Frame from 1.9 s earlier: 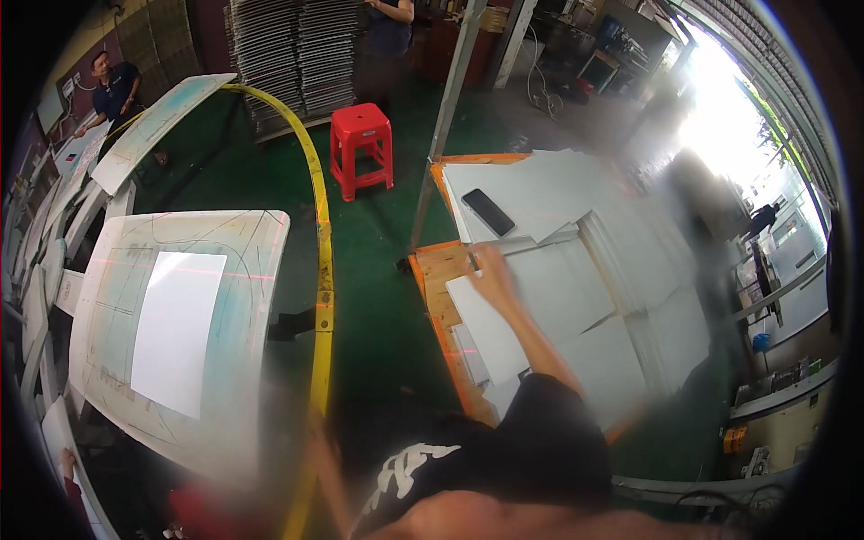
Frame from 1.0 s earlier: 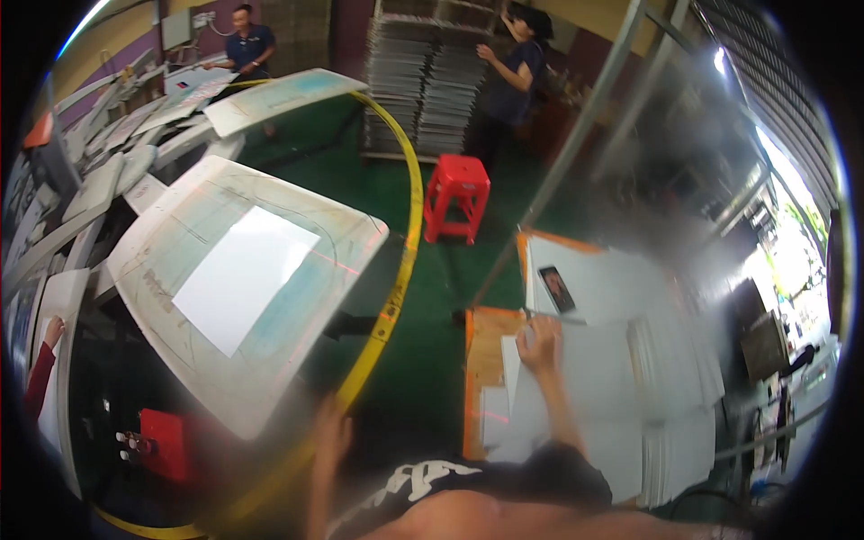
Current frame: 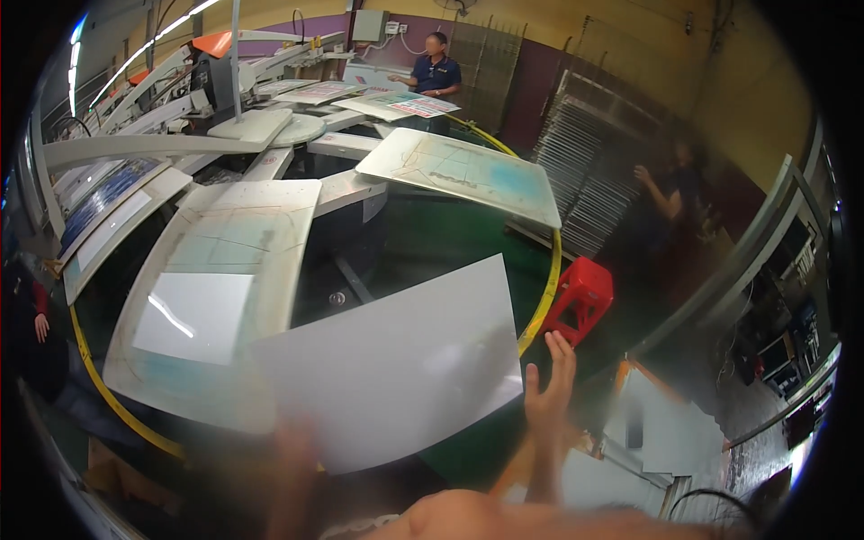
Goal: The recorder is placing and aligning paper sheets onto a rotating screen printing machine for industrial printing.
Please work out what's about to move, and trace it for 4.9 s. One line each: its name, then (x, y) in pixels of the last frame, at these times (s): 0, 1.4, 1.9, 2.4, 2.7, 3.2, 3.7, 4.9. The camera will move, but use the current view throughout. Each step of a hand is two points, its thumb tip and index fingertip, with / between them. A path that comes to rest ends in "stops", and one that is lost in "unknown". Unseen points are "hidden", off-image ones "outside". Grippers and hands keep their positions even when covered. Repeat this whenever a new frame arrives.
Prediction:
glossy white sheet: (398, 367) (412, 300) (410, 300) (405, 296) stops
left hand: (306, 414)/(302, 399) (375, 380)/(369, 363) (374, 379)/(367, 363) (371, 377)/(365, 363) stops
right hand: (533, 366)/(549, 335) (486, 277)/(484, 267) (483, 275)/(482, 265) unknown

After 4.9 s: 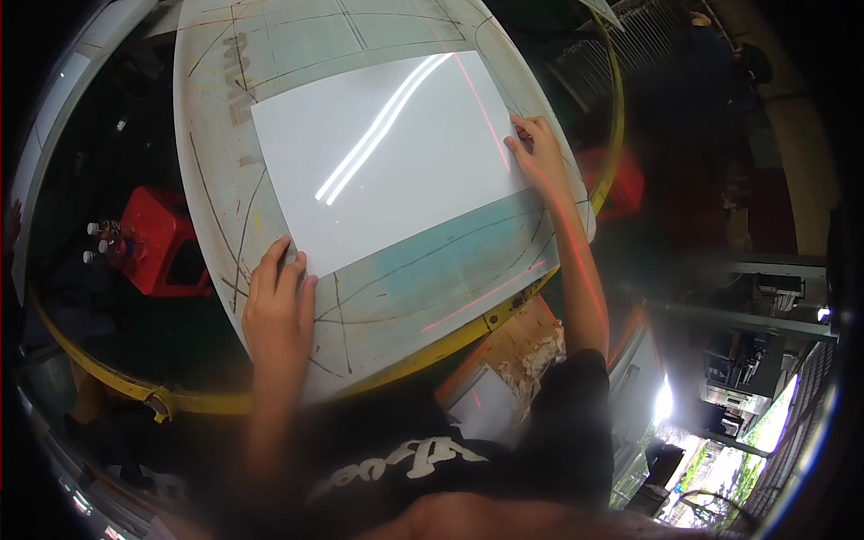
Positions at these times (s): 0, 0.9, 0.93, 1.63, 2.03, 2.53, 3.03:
glossy white sheet: hidden hidden hidden (540, 440) (542, 436) (580, 459) (602, 412)
left hand: (305, 281)/(300, 261) (325, 364)/(330, 335) (325, 372)/(332, 346) (384, 409)/(404, 393) unknown
right hand: (506, 140)/(511, 117) (545, 230)/(560, 199) (556, 259)/(571, 231) (545, 391)/(562, 382) (551, 390)/(566, 380) (591, 420)/(602, 422) (550, 452)/(582, 439)

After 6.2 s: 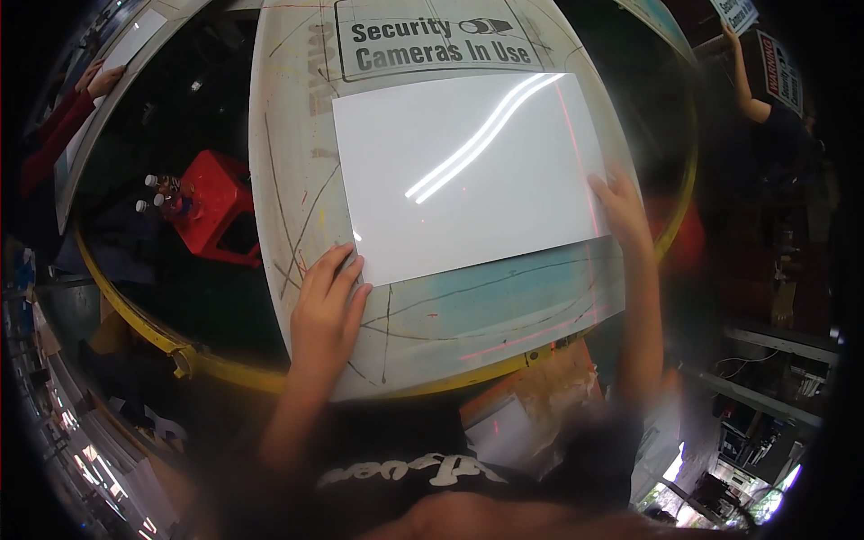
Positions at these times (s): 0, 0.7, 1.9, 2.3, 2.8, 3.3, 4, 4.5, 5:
glossy white sheet: hidden hidden hidden hidden hidden hidden (544, 498) (562, 507) outside
left hand: (363, 289)/(359, 263) (356, 291)/(354, 266) (350, 293)/(350, 266) (351, 292)/(348, 266) (353, 312)/(347, 274) (341, 398)/(341, 373) (376, 428)/(390, 410) (401, 440)/(419, 429) (504, 520)/(537, 496)

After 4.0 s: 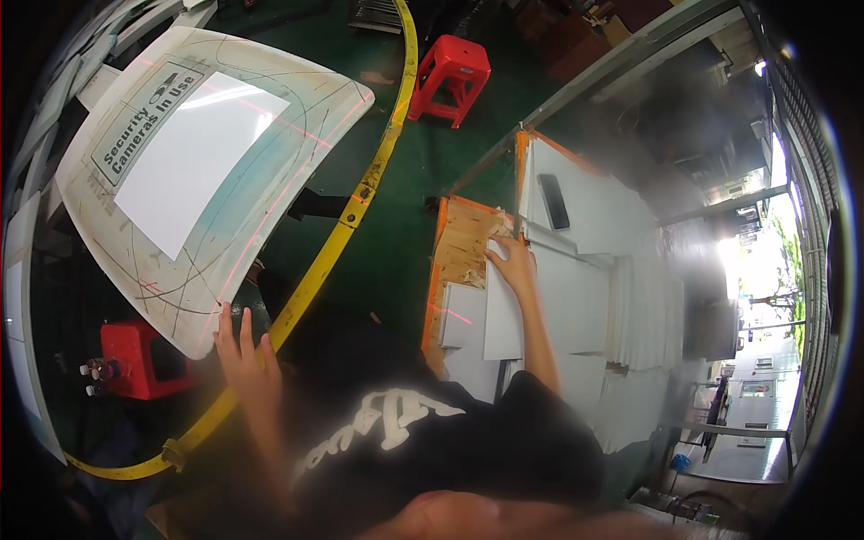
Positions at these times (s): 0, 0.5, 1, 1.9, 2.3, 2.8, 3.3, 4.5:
glossy white sheet: (516, 308) (529, 295) (490, 260) (274, 108) (311, 69) (288, 100) (259, 96) (254, 101)
left hand: (257, 337)/(244, 310) (281, 331)/(271, 305) (406, 317)/(400, 269) (234, 221)/(219, 220) (283, 146)/(258, 145) (257, 178)/(246, 167) (256, 184)/(244, 174) (254, 188)/(245, 179)
right hand: (485, 252)/(492, 237) (514, 239)/(521, 241) (381, 220)/(405, 225) (379, 70)/(365, 63) (387, 44)/(384, 37) (345, 51)/(341, 47) (325, 58)/(321, 53) (321, 56)/(318, 46)

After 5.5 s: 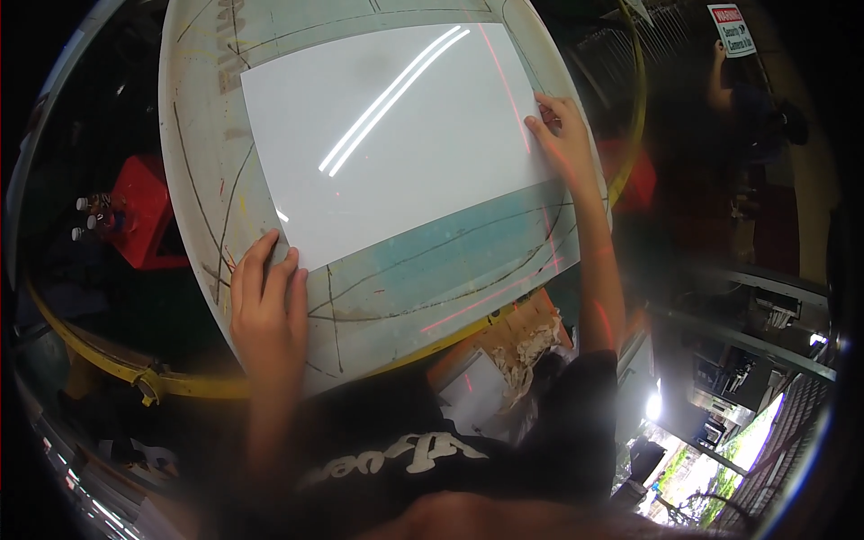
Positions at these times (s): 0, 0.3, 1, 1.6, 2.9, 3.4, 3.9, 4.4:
glossy white sheet: (394, 142) (394, 143) (388, 139) (425, 163) stops
glossy white sheet: hidden hidden hidden hidden (537, 436) (577, 488) (545, 439) (464, 332)
left hand: (293, 277)/(290, 256) (293, 276)/(290, 256) (294, 279)/(290, 257) (352, 395)/(364, 380) (391, 421)/(412, 417) (458, 452)/(488, 441) (406, 414)/(409, 395) (284, 395)/(264, 348)
right hand: (527, 121)/(533, 94) (527, 122)/(532, 94) (523, 121)/(528, 90) (584, 282)/(603, 257) (565, 401)/(576, 396) (581, 445)/(589, 452) (558, 465)/(602, 477) (591, 329)/(608, 284)

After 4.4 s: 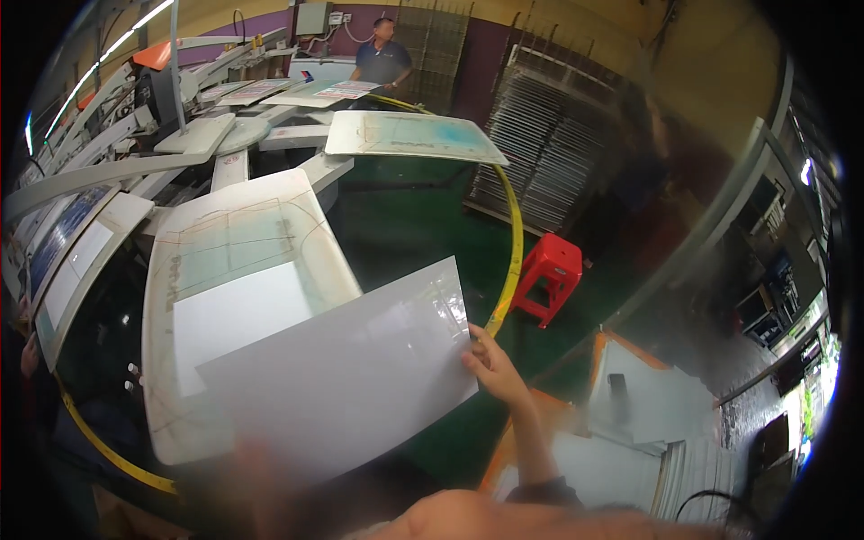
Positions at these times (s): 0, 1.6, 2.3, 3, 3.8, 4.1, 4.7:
glossy white sheet: (351, 378) (365, 301) (357, 303) (366, 310) (356, 305) stops
left hand: (254, 435)/(245, 412) (330, 381)/(323, 366) (327, 382)/(319, 367) unknown
right hand: (462, 355)/(465, 324) (436, 270)/(434, 252) (428, 268)/(427, 251) (426, 265)/(426, 249) (428, 270)/(426, 251) (427, 274)/(423, 254) (424, 275)/(420, 256)

